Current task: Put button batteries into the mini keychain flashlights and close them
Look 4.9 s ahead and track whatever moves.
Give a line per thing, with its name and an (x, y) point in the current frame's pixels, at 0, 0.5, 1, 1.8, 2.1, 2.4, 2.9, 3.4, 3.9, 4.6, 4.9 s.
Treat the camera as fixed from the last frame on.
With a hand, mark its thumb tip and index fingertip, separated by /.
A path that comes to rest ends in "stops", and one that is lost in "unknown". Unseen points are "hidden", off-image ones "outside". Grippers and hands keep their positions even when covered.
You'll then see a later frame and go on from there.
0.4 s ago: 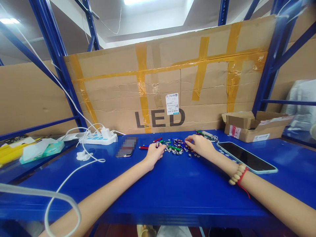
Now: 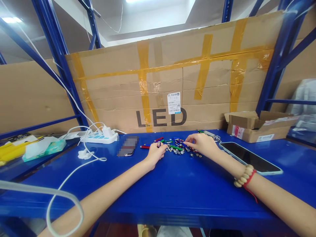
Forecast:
right hand: (185, 142)/(186, 143) (183, 146)/(179, 146) (183, 147)/(180, 145) (183, 145)/(180, 143) (182, 144)/(181, 143) (182, 140)/(180, 140) (181, 145)/(180, 145) stops

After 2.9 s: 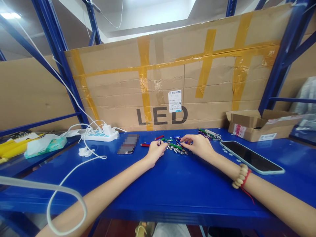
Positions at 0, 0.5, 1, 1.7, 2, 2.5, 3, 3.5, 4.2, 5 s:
purple mini keychain flashlight: (159, 143) (159, 143) (160, 143) (160, 144) (161, 144) (161, 145) (161, 144) (161, 144) (167, 150) (170, 154)
left hand: (170, 144)/(162, 146) (169, 144)/(161, 146) (169, 144)/(162, 147) (170, 144)/(162, 148) (169, 144)/(163, 148) (169, 145)/(163, 148) (170, 145)/(163, 148) (170, 145)/(163, 149) (173, 149)/(164, 155) (173, 157)/(167, 160)
right hand: (182, 143)/(181, 143) (181, 141)/(180, 142) (181, 143)/(181, 143) (181, 143)/(180, 144) (181, 143)/(180, 143) (180, 143)/(179, 143) (179, 144)/(180, 144) (179, 142)/(179, 144) (176, 140)/(177, 142) (172, 152)/(176, 155)

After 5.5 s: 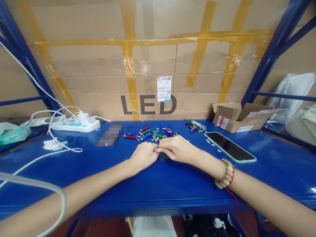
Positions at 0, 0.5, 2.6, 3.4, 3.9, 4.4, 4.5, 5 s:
purple mini keychain flashlight: (156, 149) (155, 148) hidden hidden (139, 130) stops
left hand: (157, 148)/(154, 156) (156, 148)/(163, 154) unknown
right hand: (157, 149)/(162, 154) (156, 146)/(165, 155) (172, 130)/(170, 128) (176, 136)/(171, 135) (174, 137)/(171, 136) (175, 137)/(171, 136) (175, 136)/(171, 136) (174, 138)/(172, 139)

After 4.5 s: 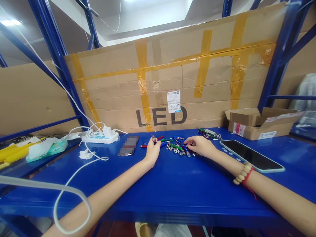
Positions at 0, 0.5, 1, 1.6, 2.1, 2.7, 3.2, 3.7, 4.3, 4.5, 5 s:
purple mini keychain flashlight: (154, 140) (155, 140) (155, 140) (155, 141) (156, 141) (156, 141) (156, 141) (161, 142) (162, 143) (162, 142) (166, 145)
flashlight end cap with keychain clasp: hidden hidden hidden hidden hidden (187, 145) (186, 146) (176, 145) (171, 149) (171, 148) (173, 150)
left hand: (159, 142)/(157, 143) (160, 143)/(158, 143) (160, 142)/(158, 142) (160, 142)/(158, 143) (161, 143)/(159, 143) (161, 143)/(159, 143) (160, 143)/(159, 144) (172, 139)/(165, 146) (173, 142)/(165, 146) (173, 140)/(165, 145) (175, 143)/(168, 149)
right hand: (190, 145)/(185, 145) (188, 147)/(186, 148) (189, 146)/(188, 148) (187, 146)/(184, 143) (188, 147)/(185, 144) (190, 146)/(188, 147) (187, 145)/(187, 148) (178, 146)/(176, 146) (174, 150)/(171, 146) (174, 149)/(170, 143) (174, 152)/(174, 153)

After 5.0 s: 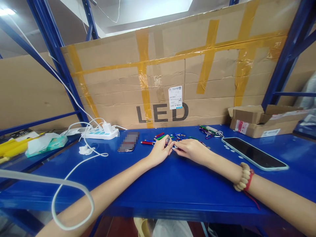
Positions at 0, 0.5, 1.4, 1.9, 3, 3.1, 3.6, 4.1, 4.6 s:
purple mini keychain flashlight: (167, 142) (167, 142) (170, 146) (168, 143) (200, 135) (201, 135) (202, 133) (203, 132) (205, 133)
flashlight end cap with keychain clasp: (174, 147) (175, 146) (173, 141) (174, 137) hidden hidden hidden hidden hidden
left hand: (177, 140)/(169, 146) (177, 141)/(168, 146) (173, 148)/(169, 151) (168, 146)/(167, 143) stops
right hand: (175, 149)/(175, 149) (175, 146)/(177, 152) (176, 142)/(172, 145) (179, 136)/(175, 138) (202, 131)/(200, 129) (202, 132)/(199, 132) (201, 127)/(198, 126) (205, 135)/(204, 136) (200, 129)/(200, 130)

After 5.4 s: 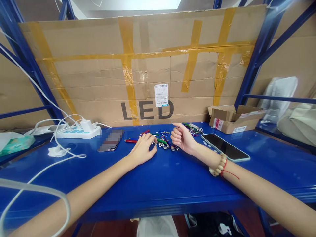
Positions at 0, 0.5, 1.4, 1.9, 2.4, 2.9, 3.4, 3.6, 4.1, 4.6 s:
red mini keychain flashlight: (131, 141) (131, 141) (131, 141) (131, 141) (131, 141) (131, 141) (131, 141) (131, 141) (138, 140) (146, 141)
left hand: (154, 146)/(156, 144) (155, 146)/(158, 144) (157, 150)/(159, 146) (156, 150)/(156, 148) (153, 149)/(157, 145) (155, 148)/(158, 146) (156, 148)/(159, 144) (149, 142)/(150, 140) (136, 141)/(138, 139) (142, 142)/(147, 138)
right hand: (171, 123)/(182, 134) (162, 132)/(176, 143) (161, 140)/(169, 145) (167, 151)/(166, 145) (158, 142)/(154, 139) (155, 145)/(150, 139) (154, 147)/(149, 140) (157, 141)/(154, 135) (160, 139)/(160, 133) (160, 141)/(159, 136)

